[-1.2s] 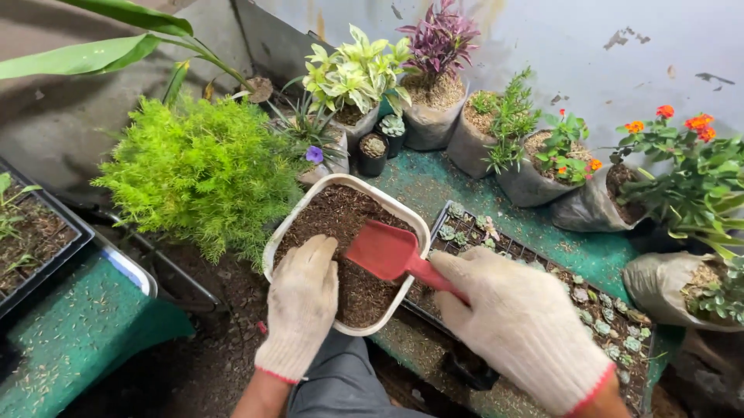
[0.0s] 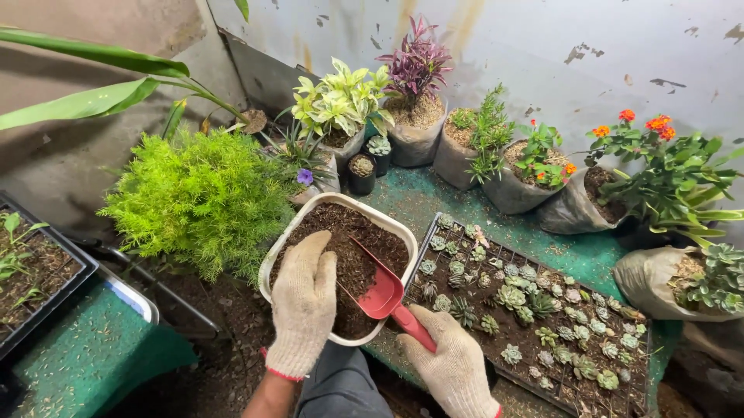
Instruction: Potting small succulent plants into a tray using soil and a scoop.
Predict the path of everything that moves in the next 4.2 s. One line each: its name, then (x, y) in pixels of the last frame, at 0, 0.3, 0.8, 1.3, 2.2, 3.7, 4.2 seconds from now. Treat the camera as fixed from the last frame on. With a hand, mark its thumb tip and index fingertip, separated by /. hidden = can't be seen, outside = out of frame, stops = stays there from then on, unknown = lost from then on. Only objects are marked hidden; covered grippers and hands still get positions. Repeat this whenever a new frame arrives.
red plastic scoop: (381, 295) (384, 292) (449, 312) (542, 403) outside (468, 300) (386, 269)
left hand: (327, 256)/(327, 235) (332, 251)/(334, 230) (392, 281)/(388, 251) (455, 354)/(443, 344) (462, 372)/(460, 369) (448, 354)/(446, 354) (380, 347)/(386, 338)
right hand: (403, 339)/(405, 312) (405, 337)/(408, 310) (470, 367)/(475, 332) outside outside (510, 355)/(518, 318) (400, 265)/(416, 272)

